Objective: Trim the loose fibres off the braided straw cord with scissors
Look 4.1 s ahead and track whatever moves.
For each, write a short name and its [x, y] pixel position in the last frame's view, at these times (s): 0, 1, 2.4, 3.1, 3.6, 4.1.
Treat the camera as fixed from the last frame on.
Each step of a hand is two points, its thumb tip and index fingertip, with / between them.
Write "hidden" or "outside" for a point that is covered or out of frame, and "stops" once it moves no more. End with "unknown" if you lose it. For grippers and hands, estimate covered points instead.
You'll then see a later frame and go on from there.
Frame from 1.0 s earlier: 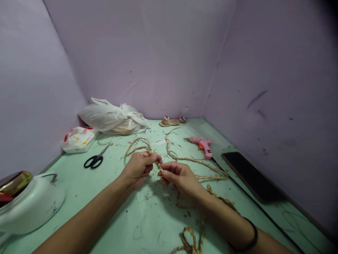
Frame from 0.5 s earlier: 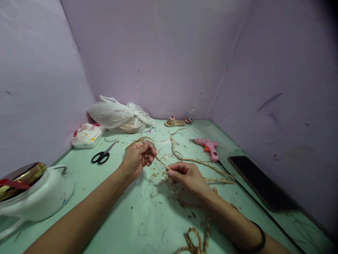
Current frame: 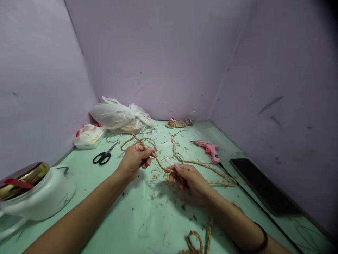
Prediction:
braided straw cord: [161, 165] [152, 160] [160, 151] [161, 157] [154, 153] [153, 150]
left hand: [155, 149]/[154, 153] [148, 142]/[145, 147] [142, 137]/[141, 152] [146, 139]/[146, 142] [125, 131]/[126, 132] [109, 127]/[114, 128]
right hand: [173, 163]/[165, 171] [157, 168]/[155, 180] [178, 159]/[182, 168] [173, 166]/[174, 176] [176, 166]/[180, 177] [180, 163]/[183, 170]

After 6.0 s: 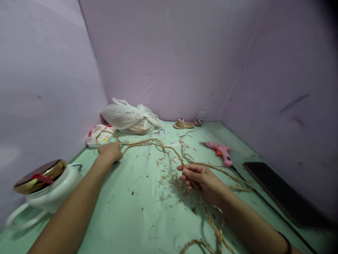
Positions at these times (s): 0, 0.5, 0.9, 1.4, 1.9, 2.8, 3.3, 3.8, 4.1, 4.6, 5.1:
black-handled scissors: [116, 162] [114, 154] [115, 142] [156, 151] [175, 159] [177, 165] [166, 154] [147, 172] [152, 178] stops
braided straw cord: [173, 150] [176, 154] [174, 154] [183, 156] [189, 154] [190, 158] [189, 155] [190, 155] [187, 160] [175, 168] [177, 162]
left hand: [126, 147]/[123, 147] [113, 156]/[110, 151] [116, 148]/[115, 144] [151, 151]/[153, 152] [171, 167]/[173, 160] [164, 173]/[175, 159] [153, 163]/[161, 163] [136, 169]/[140, 174] [167, 166]/[164, 172] [174, 153]/[173, 154] [173, 153]/[174, 154]
right hand: [180, 170]/[178, 170] [182, 169]/[179, 170] [179, 172]/[177, 172] [184, 165]/[181, 164] [193, 161]/[187, 156] [193, 168]/[187, 168] [194, 160]/[189, 158] [192, 161]/[189, 156] [189, 169]/[183, 157] [181, 173]/[175, 177] [180, 170]/[178, 171]

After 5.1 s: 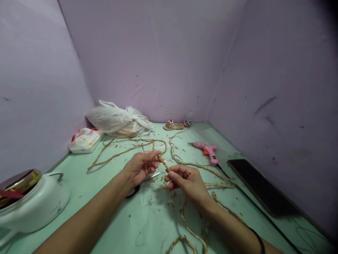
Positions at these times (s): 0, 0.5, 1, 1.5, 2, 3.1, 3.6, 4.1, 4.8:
black-handled scissors: [144, 181] [144, 181] [144, 181] [144, 181] [144, 181] [142, 181] [138, 177] [136, 164] [160, 172]
braided straw cord: [165, 164] [165, 168] [159, 164] [159, 165] [158, 164] [171, 162] stops
left hand: [160, 155]/[162, 156] [162, 157]/[158, 162] [154, 151]/[150, 154] [150, 149]/[147, 152] [148, 149]/[147, 150] [130, 187]/[138, 185] [129, 183]/[135, 181] [136, 170]/[144, 162] [150, 182]/[161, 165]
right hand: [167, 172]/[166, 173] [170, 170]/[160, 178] [165, 177]/[165, 181] [164, 179]/[163, 179] [167, 183]/[159, 171] [175, 164]/[172, 165] [178, 166]/[174, 164] [176, 167]/[174, 165] [174, 171]/[173, 168]

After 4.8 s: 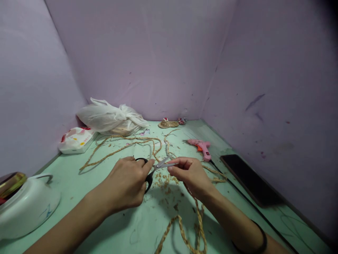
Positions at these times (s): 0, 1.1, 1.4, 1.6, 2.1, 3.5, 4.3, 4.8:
black-handled scissors: [152, 170] [108, 164] [102, 178] stops
braided straw cord: [166, 162] [167, 158] [164, 159] [163, 169] [156, 168] [155, 172] [145, 165] [136, 164]
left hand: [143, 180]/[155, 164] [99, 168]/[102, 172] [117, 166]/[114, 174] [157, 161]/[160, 176] [157, 161]/[156, 165] [155, 160]/[154, 167] [131, 143]/[131, 146] [106, 135]/[106, 137]
right hand: [167, 169]/[166, 166] [171, 162]/[171, 162] [171, 160]/[168, 162] [168, 162]/[160, 167] [158, 177]/[155, 175] [155, 185]/[150, 183] [155, 182]/[150, 184] [157, 185]/[153, 186]

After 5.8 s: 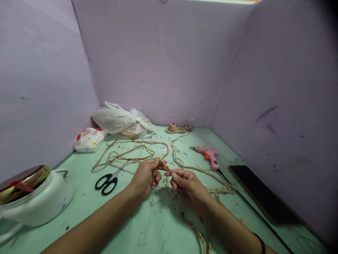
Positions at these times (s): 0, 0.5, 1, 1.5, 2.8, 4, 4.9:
black-handled scissors: [112, 178] [114, 181] [115, 175] [108, 182] [169, 175] [153, 161] [111, 181]
braided straw cord: [166, 167] [169, 163] [176, 158] [179, 159] [182, 159] [181, 159] [177, 165]
left hand: [162, 158]/[166, 164] [119, 176]/[121, 174] [105, 187]/[114, 181] [96, 191]/[98, 193] [162, 184]/[167, 168] [142, 173]/[148, 169] [125, 172]/[126, 173]
right hand: [171, 172]/[165, 176] [176, 169]/[172, 168] [182, 166]/[178, 163] [184, 164]/[180, 162] [185, 162]/[181, 159] [185, 163]/[181, 160] [180, 175]/[175, 161]

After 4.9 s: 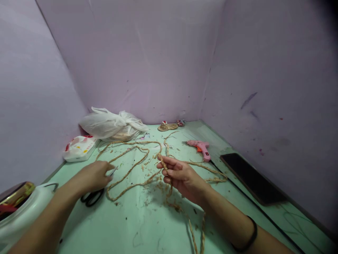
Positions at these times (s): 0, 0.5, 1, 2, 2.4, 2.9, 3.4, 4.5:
braided straw cord: [163, 163] [156, 166] [156, 167] [159, 163] [158, 168] [157, 166] [154, 165] [156, 166]
left hand: [114, 176]/[117, 177] [155, 149]/[154, 152] [153, 148]/[153, 152] [154, 151]/[157, 153] [158, 154]/[156, 160] [152, 149]/[152, 152] [147, 146]/[146, 148] [152, 153]/[146, 156]
right hand: [165, 173]/[161, 159] [159, 174]/[157, 174] [158, 178]/[161, 181] [158, 175]/[161, 175] [160, 180]/[157, 176] [159, 180]/[160, 179] [158, 183]/[160, 179] [156, 177]/[160, 178]

